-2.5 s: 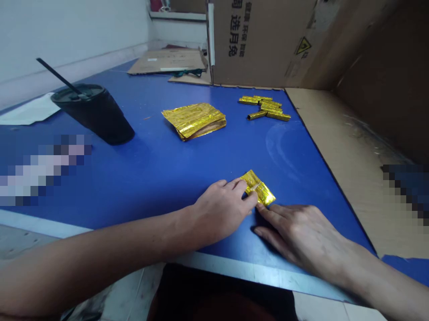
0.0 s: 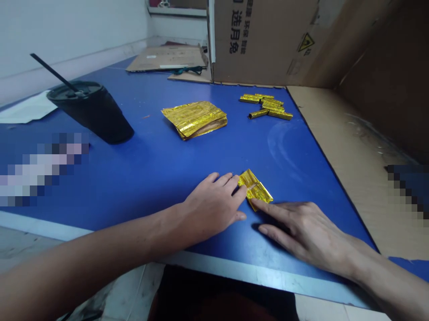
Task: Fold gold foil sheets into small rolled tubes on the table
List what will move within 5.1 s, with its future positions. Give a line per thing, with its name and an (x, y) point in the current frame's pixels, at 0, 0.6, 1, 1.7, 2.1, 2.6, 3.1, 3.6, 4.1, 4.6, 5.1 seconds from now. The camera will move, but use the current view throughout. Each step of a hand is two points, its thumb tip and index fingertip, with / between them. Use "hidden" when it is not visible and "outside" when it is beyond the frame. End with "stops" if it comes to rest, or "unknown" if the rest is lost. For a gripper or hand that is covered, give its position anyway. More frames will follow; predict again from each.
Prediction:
gold foil sheet: (255, 189) (254, 189) (256, 196) (247, 198) (250, 195) (251, 195) (250, 196) (247, 198) (245, 203) (245, 202) (248, 205)
left hand: (244, 214)/(245, 189) (246, 217)/(245, 187) (252, 214)/(253, 191) (234, 198)/(243, 201) (246, 211)/(247, 203) (242, 211)/(245, 208) (240, 204)/(244, 204) (243, 195)/(246, 194) (240, 191)/(240, 195) (237, 189)/(237, 194) (236, 198)/(234, 203)
right hand: (264, 228)/(251, 209) (261, 230)/(253, 215) (259, 239)/(251, 230) (265, 201)/(255, 201) (263, 201)/(254, 201) (261, 201)/(257, 205) (262, 201)/(258, 206) (260, 199)/(259, 205) (259, 190)/(253, 194) (260, 189)/(258, 194) (260, 196)/(252, 199)

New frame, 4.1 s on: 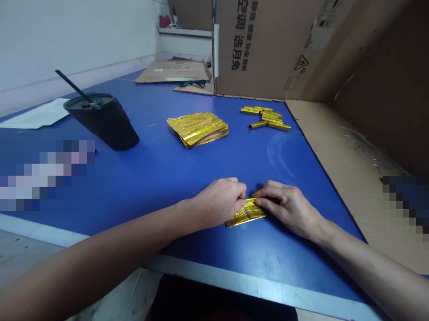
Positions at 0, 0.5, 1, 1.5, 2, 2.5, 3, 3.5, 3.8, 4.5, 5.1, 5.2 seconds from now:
left hand: (240, 199)/(240, 203) (238, 197)/(237, 202) (237, 206)/(234, 211) (241, 224)/(239, 213) (237, 215)/(236, 218) (235, 213)/(236, 217) (231, 213)/(237, 215) (232, 214)/(237, 217) (229, 216)/(237, 218) (229, 214)/(237, 216) (236, 211)/(235, 215) (240, 212)/(236, 214)
right hand: (259, 199)/(254, 202) (260, 198)/(258, 203) (260, 204)/(253, 207) (258, 224)/(257, 212) (264, 214)/(257, 218) (262, 208)/(259, 215) (263, 209)/(259, 215) (265, 215)/(256, 219) (264, 215)/(254, 218) (262, 206)/(257, 209) (260, 212)/(257, 214) (262, 209)/(255, 211)

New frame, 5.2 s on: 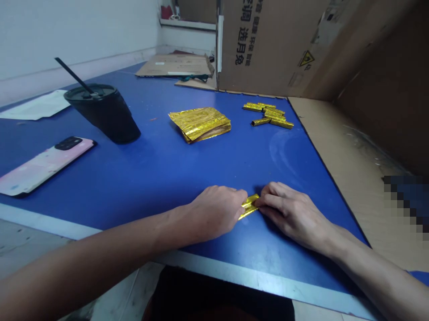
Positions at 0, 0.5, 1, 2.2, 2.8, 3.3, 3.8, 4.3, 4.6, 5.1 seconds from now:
gold foil sheet: (249, 206) (251, 208) (254, 209) (254, 193) (256, 202) (258, 205) (261, 202) (264, 191) (261, 175) (250, 165)
left hand: (241, 208)/(237, 209) (244, 211)/(239, 202) (246, 210)/(242, 207) (249, 194)/(255, 197) (252, 200)/(257, 208) (252, 199)/(249, 212) (253, 196)/(250, 206) (262, 185)/(258, 188) (263, 165)/(256, 170) (254, 158)/(249, 163)
right hand: (264, 205)/(256, 207) (265, 199)/(263, 197) (266, 202)/(263, 197) (272, 199)/(268, 197) (269, 197)/(268, 194) (265, 205)/(267, 217) (264, 208)/(278, 223) (266, 197)/(271, 212) (263, 182)/(264, 196) (252, 166)/(251, 182)

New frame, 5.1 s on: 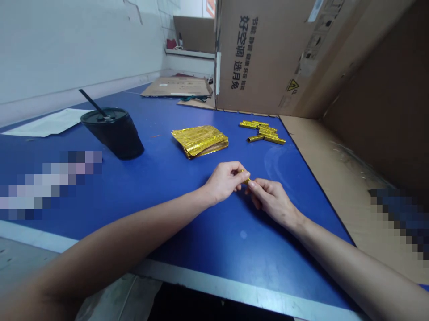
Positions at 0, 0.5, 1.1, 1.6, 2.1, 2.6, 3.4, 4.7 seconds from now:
left hand: (251, 173)/(246, 178) (244, 166)/(240, 172) (243, 179)/(247, 177) (244, 170)/(238, 178) (242, 160)/(235, 181) (247, 183)/(243, 191) (248, 180)/(241, 190) (256, 187)/(251, 190)
right hand: (249, 181)/(249, 196) (250, 185)/(254, 200) (250, 184)/(251, 199) (250, 185)/(255, 203) (254, 190)/(262, 200) (251, 191)/(258, 204) (248, 193)/(254, 205) (249, 194)/(250, 207)

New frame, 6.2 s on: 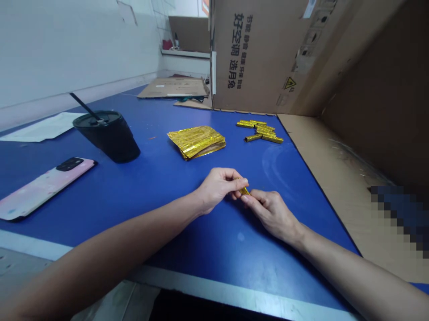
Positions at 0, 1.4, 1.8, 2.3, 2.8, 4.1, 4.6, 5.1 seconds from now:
gold foil sheet: (245, 191) (246, 188) (244, 186) (240, 178) (241, 182) (246, 189) (247, 183) (245, 184)
left hand: (251, 182)/(245, 186) (244, 182)/(241, 191) (240, 176)/(236, 184) (254, 181)/(246, 186) (243, 172)/(237, 177) (246, 189)/(248, 193) (241, 177)/(241, 180) (241, 178)/(241, 183)
right hand: (243, 197)/(247, 211) (246, 194)/(251, 208) (245, 194)/(256, 209) (247, 192)/(250, 209) (247, 192)/(255, 210) (246, 194)/(256, 207) (252, 190)/(261, 202) (253, 186)/(257, 200)

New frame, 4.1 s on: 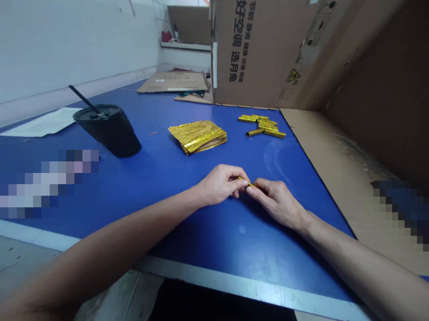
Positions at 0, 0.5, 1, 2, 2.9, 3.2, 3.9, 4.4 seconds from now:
gold foil sheet: (247, 183) (249, 177) (247, 178) (249, 185) (247, 184) (244, 182) (243, 178) (246, 174)
left hand: (248, 183)/(249, 187) (243, 171)/(243, 175) (243, 172)/(242, 177) (245, 184)/(246, 191) (245, 180)/(242, 187) (243, 176)/(240, 183) (241, 163)/(235, 174) (242, 165)/(235, 172)
right hand: (247, 188)/(258, 201) (253, 184)/(262, 196) (255, 180)/(258, 194) (249, 189)/(257, 201) (253, 182)/(259, 198) (253, 183)/(258, 197) (254, 180)/(257, 195) (256, 178)/(256, 193)

